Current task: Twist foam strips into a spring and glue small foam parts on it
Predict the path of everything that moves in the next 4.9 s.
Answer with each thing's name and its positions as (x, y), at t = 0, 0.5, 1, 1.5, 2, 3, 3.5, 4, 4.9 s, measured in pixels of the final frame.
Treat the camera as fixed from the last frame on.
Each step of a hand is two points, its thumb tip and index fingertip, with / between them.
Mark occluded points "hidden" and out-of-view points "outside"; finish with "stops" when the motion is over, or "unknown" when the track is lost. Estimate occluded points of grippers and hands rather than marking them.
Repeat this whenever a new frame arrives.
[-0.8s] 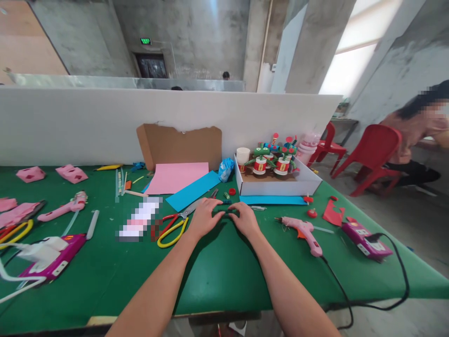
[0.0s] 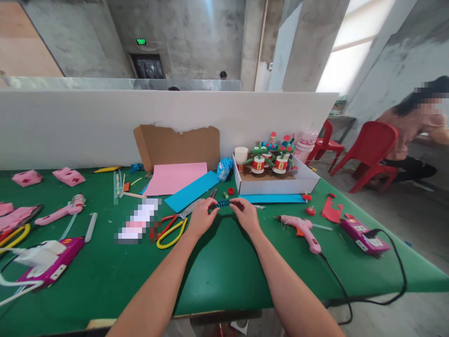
blue and black foam spring: (223, 203) (222, 205) (225, 205) (225, 204) (223, 206) (225, 211) (227, 211) (229, 213) (223, 207)
left hand: (218, 207)/(218, 205) (219, 205)/(220, 202) (220, 207)/(220, 204) (221, 207)/(220, 204) (221, 209)/(221, 200) (224, 210)/(224, 208) (221, 208)/(222, 204) (224, 211)/(226, 209) (220, 208)/(220, 211)
right hand: (231, 204)/(229, 201) (229, 200)/(224, 201) (223, 207)/(224, 202) (224, 208)/(225, 201) (223, 208)/(223, 204) (225, 204)/(222, 206) (228, 205)/(226, 200) (228, 209)/(224, 201) (223, 208)/(224, 204)

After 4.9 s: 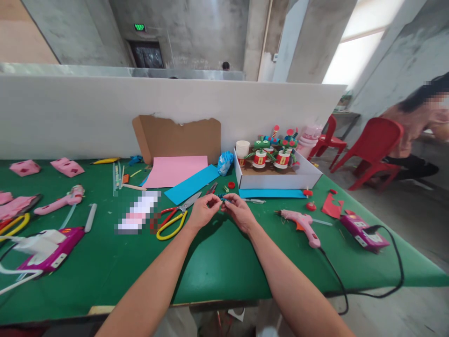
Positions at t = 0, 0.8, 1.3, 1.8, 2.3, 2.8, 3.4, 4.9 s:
left hand: (221, 202)/(220, 204) (215, 197)/(216, 199) (220, 200)/(223, 199) (221, 202)/(224, 202) (222, 203)/(225, 205) (223, 204)/(224, 207) (221, 203)/(222, 205) (219, 196)/(217, 194)

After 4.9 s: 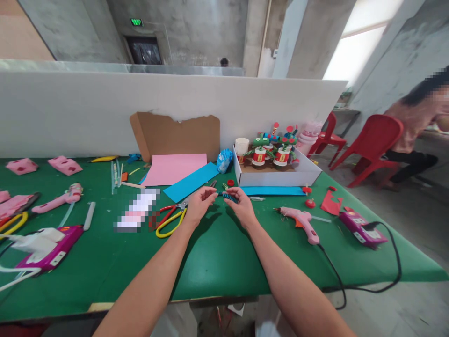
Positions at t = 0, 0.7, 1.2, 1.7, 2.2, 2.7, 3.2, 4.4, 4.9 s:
blue and black foam spring: (229, 197) (220, 194) (233, 197) (225, 209) stops
blue and black foam spring: hidden hidden hidden (217, 193) (225, 195) (234, 192) (230, 193) (208, 250) (219, 208)
left hand: (218, 194)/(217, 191) (215, 193)/(213, 190) (216, 200)/(223, 191) (221, 197)/(220, 192) (224, 199)/(223, 197) (213, 190)/(214, 192) (225, 201)/(226, 194) (211, 191)/(212, 191) (218, 195)/(217, 196)
right hand: (224, 200)/(227, 192) (223, 199)/(225, 193) (237, 194)/(237, 191) (231, 194)/(232, 188) (227, 194)/(228, 192) (235, 189)/(234, 189) (232, 191)/(232, 190) (212, 253)/(207, 239) (219, 207)/(221, 204)

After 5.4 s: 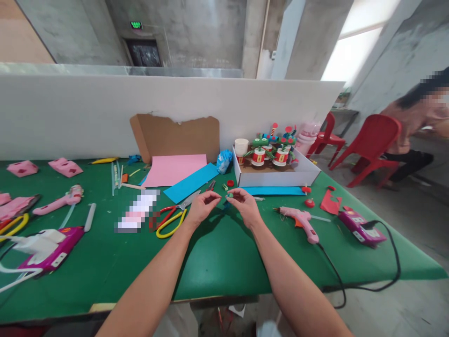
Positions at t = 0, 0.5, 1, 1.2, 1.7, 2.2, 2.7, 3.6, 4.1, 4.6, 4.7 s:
blue and black foam spring: (227, 198) (224, 202) (224, 203) (224, 203) (228, 203) (229, 205) (227, 205) (230, 208) (224, 202) stops

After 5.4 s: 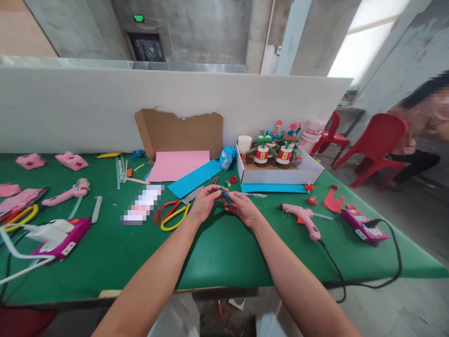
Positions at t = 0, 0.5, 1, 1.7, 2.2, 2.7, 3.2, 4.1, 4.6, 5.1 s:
pink hot glue gun: (302, 215) (300, 218) (299, 212) (265, 202) (258, 203) (257, 203) (258, 202) (258, 203) (267, 204) (296, 208)
left hand: (222, 191)/(223, 189) (219, 191)/(221, 189) (225, 195)/(226, 193) (230, 199)/(230, 197) (231, 202)/(231, 198) (232, 204)/(232, 199) (234, 206)/(234, 200) (235, 207)/(234, 202) (232, 203)/(233, 199) (226, 193)/(227, 190)
right hand: (227, 193)/(226, 196) (287, 220)/(285, 221) (303, 222)/(304, 220) (262, 216)/(261, 209) (256, 217)/(256, 210) (256, 217)/(255, 210) (257, 216)/(257, 210) (259, 216)/(258, 210) (264, 214)/(264, 215) (292, 215)/(299, 220)

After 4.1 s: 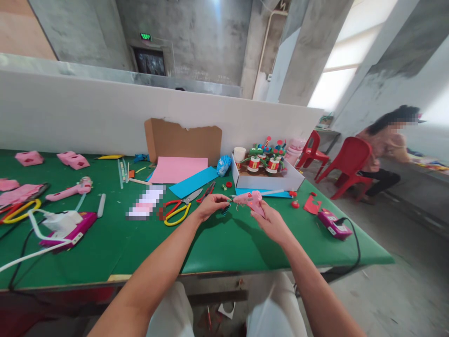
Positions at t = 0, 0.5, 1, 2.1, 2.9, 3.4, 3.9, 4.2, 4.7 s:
pink hot glue gun: (251, 200) (258, 199) (282, 207) (283, 211) stops
left hand: (232, 205)/(230, 201) (230, 201)/(230, 199) (224, 193)/(225, 191) (223, 193)/(225, 191) (220, 192)/(223, 192) (222, 193)/(225, 192) (223, 194)/(227, 192) (217, 189)/(220, 186) (221, 192)/(225, 192)
right hand: (252, 211)/(251, 207) (256, 208)/(256, 210) (278, 214)/(284, 218) (224, 191)/(223, 194) stops

